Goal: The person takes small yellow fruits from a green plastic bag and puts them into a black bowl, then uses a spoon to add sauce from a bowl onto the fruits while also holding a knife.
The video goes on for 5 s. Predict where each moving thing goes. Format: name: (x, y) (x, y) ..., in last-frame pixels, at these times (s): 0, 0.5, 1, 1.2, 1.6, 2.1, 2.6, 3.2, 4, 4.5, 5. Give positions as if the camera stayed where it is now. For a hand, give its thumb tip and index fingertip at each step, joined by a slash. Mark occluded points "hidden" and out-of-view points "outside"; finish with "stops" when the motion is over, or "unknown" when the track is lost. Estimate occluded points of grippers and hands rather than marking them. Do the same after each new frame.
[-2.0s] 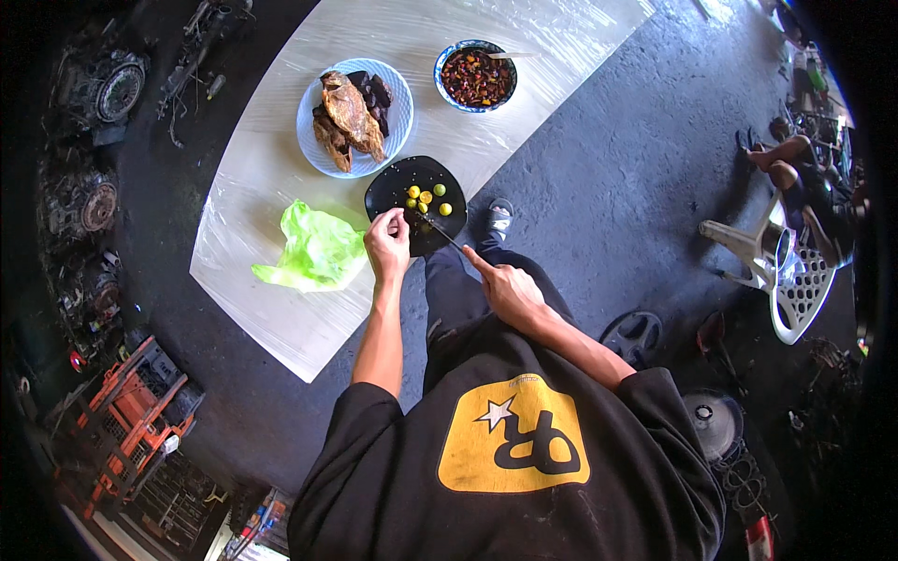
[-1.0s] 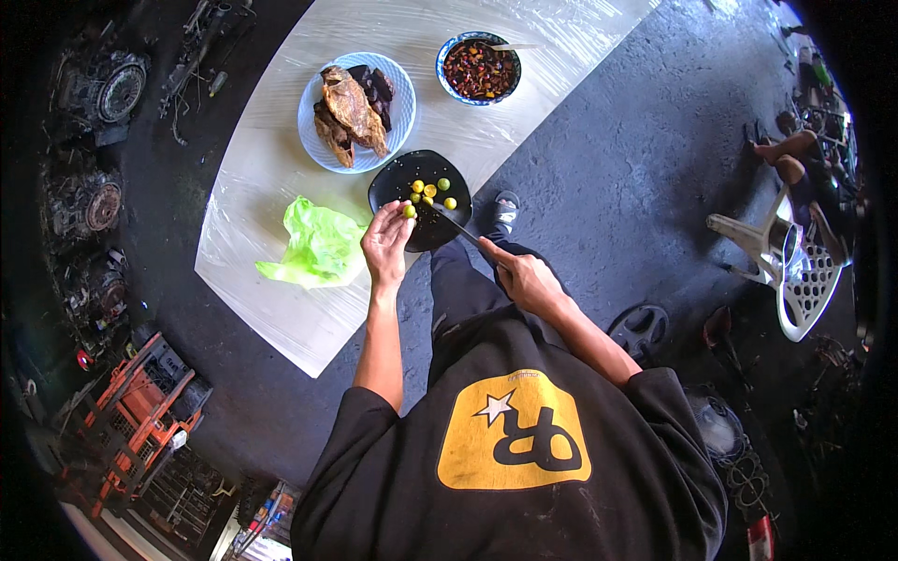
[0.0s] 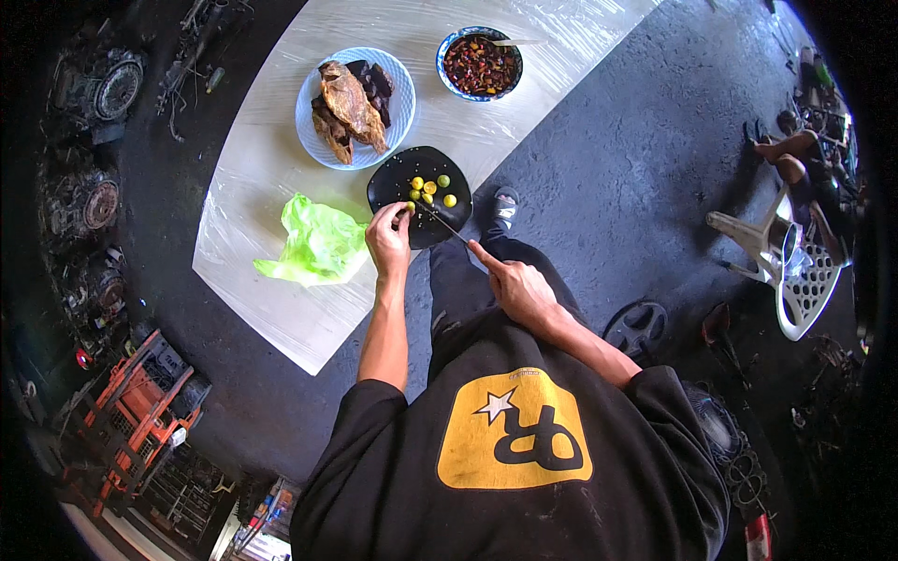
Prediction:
kitchen knife: (460, 237) (453, 239) (435, 229) (430, 226) (449, 245) (443, 243) (452, 236) (447, 241) (429, 231) (441, 235) (472, 248)
small yellow-green citrus fruit: (411, 206) (409, 207) (409, 206) (410, 206) (407, 217) (391, 219) (403, 209) (407, 210) hidden hidden hidden
left hand: (409, 213)/(405, 204) (405, 213)/(403, 205) (403, 214)/(399, 206) (404, 216)/(400, 208) (405, 223)/(398, 215) (395, 229)/(384, 215) (402, 218)/(397, 206) (405, 216)/(401, 208) (398, 216)/(395, 210) (400, 206)/(396, 199) (429, 178)/(422, 165)
right hand: (495, 270)/(477, 239) (488, 275)/(470, 243) (470, 269)/(449, 230) (468, 267)/(444, 227) (481, 272)/(463, 235) (478, 272)/(461, 240) (481, 266)/(465, 236) (481, 275)/(466, 242) (459, 273)/(443, 231) (481, 275)/(456, 237) (503, 283)/(487, 251)

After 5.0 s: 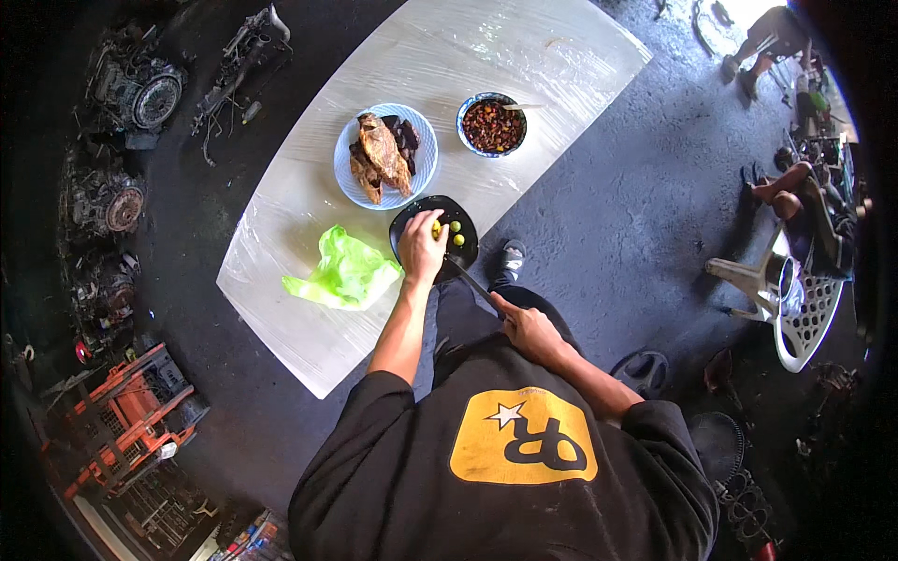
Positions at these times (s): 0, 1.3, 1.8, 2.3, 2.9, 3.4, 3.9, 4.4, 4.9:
kitchen knife: (481, 290) (461, 280) (456, 284) (430, 266) (459, 281) (483, 249) (449, 278) (458, 274) (457, 277)
small green citrus fruit: (455, 226) (421, 250) (421, 252) (420, 253) (421, 252) hidden hidden hidden hidden
small yellow citrus fruit: (459, 240) (459, 240) (459, 240) (459, 240) (459, 240) (460, 248) (414, 264) (417, 260) (422, 257)
left hand: (445, 226)/(440, 215) (423, 255)/(417, 248) (423, 257)/(416, 252) (419, 261)/(413, 254) (419, 254)/(413, 249) (458, 252)/(455, 241) (409, 270)/(403, 260) (417, 268)/(411, 250) (416, 264)/(415, 259)
right hand: (508, 322)/(494, 293) (486, 308)/(472, 279) (484, 314)/(470, 285) (463, 302)/(446, 269) (485, 311)/(467, 281) (510, 295)/(504, 260) (479, 306)/(463, 278) stops

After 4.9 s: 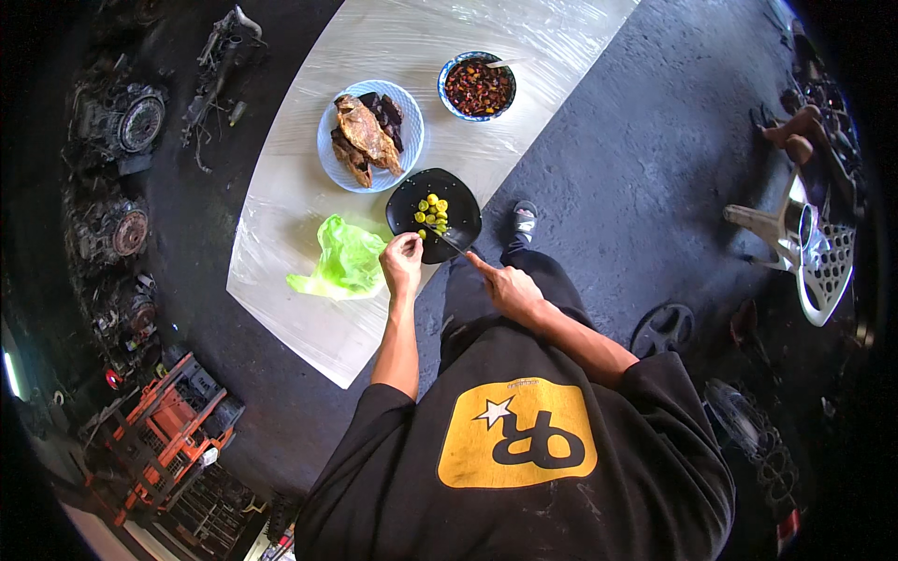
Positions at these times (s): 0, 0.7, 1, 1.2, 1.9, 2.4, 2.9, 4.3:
kitchen knife: (460, 250) (462, 256) (454, 255) (453, 253) (460, 251) (519, 201) (555, 34) (570, 1)
small yellow citrus fruit: (421, 234) (426, 230) (422, 231) (422, 230) (427, 232) (417, 216) stops
left hand: (419, 240)/(417, 235) (421, 236)/(420, 233) (417, 236)/(415, 232) (417, 236)/(414, 232) (419, 231)/(417, 229) (391, 239)/(376, 234) (426, 248)/(417, 242) (469, 140)/(458, 134)
right hand: (488, 278)/(474, 249) (499, 285)/(480, 254) (491, 284)/(469, 254) (492, 286)/(468, 263) (496, 279)/(467, 248) (542, 235)/(533, 198) (574, 80)/(579, 53) (570, 79)/(575, 54)

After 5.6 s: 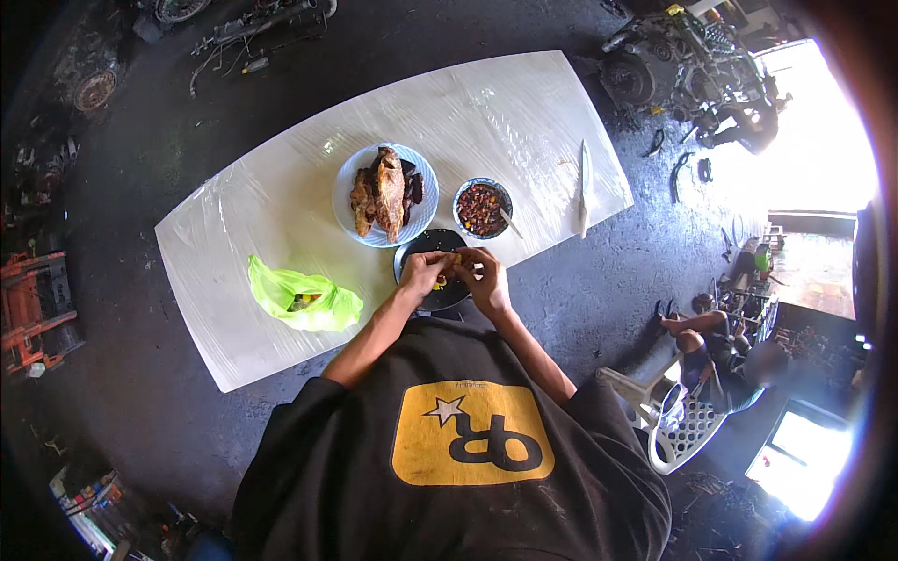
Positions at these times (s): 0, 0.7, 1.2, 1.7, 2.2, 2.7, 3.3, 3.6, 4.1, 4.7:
green plastic bag: (303, 297) (303, 297) (303, 297) (324, 284) (301, 295) (308, 299) (304, 286) (307, 281) (307, 284) (306, 292)
left hand: (454, 256)/(456, 257) (369, 303)/(376, 302) (289, 308)/(288, 306) (291, 279)/(283, 262) (284, 317)/(262, 286) (296, 333)/(271, 292) (294, 322)/(253, 287) (295, 310)/(262, 274) (296, 312)/(265, 276) (292, 317)/(276, 295)
right hand: (460, 265)/(461, 251) (499, 206)/(500, 201) (494, 200)/(500, 201) (504, 202)/(507, 198) (301, 295)/(300, 288) (304, 308)/(301, 299) (428, 260)/(424, 248) (443, 262)/(439, 252) (490, 204)/(492, 200) (497, 198)/(502, 202)

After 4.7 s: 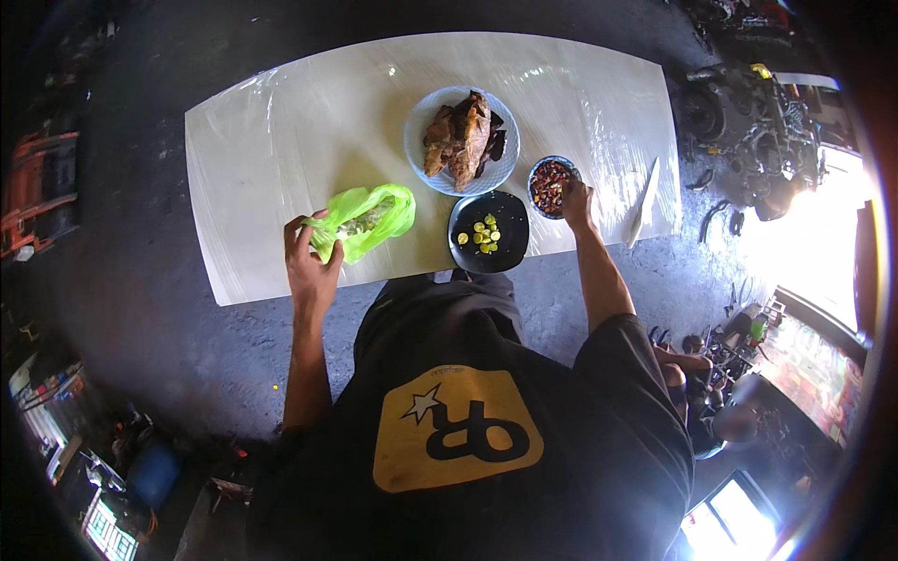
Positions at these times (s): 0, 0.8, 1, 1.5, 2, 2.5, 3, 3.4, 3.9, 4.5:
green plastic bag: (361, 222) (393, 219) (399, 216) (405, 219) (410, 215) (404, 212) stops
left hand: (333, 245)/(322, 216) (346, 247)/(339, 193) (343, 246)/(339, 195) (354, 243)/(352, 195) (359, 238)/(361, 190) (354, 235)/(354, 185) (352, 231)/(348, 180) (367, 229)/(363, 180) (358, 236)/(353, 187) (357, 242)/(353, 191)
right hand: (563, 181)/(565, 186) (430, 223)/(429, 209) (499, 215)/(498, 199) (492, 224)/(496, 212) (501, 226)/(504, 216) (557, 190)/(561, 185) (561, 184)/(566, 186) (551, 181)/(557, 179) (485, 206)/(482, 198) (482, 218)/(484, 207)

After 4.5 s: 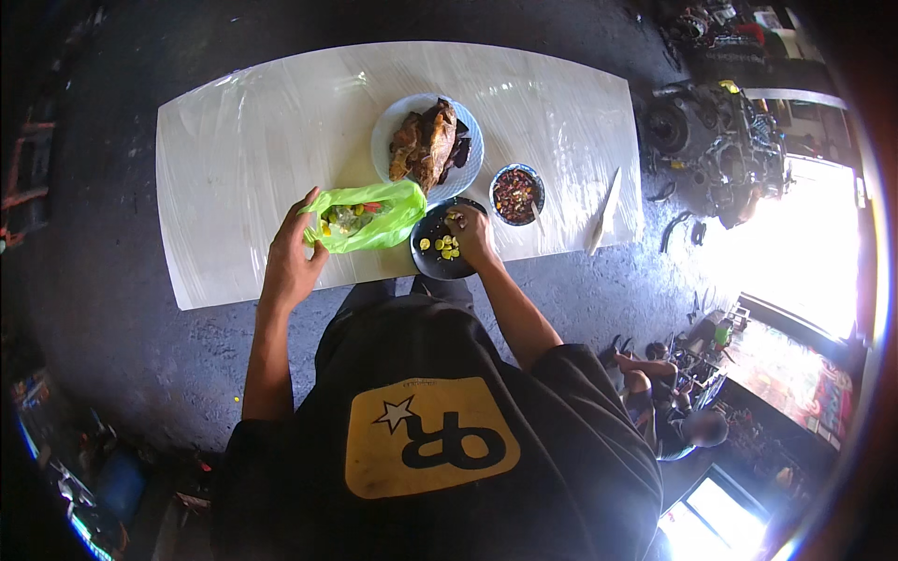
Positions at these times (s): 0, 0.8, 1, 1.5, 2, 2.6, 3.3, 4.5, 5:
right hand: (443, 225)/(446, 214) (507, 208)/(511, 199) (526, 198)/(530, 190) (521, 196)/(527, 197) (472, 201)/(461, 185) (464, 251)/(470, 232) (457, 247)/(461, 234) stops

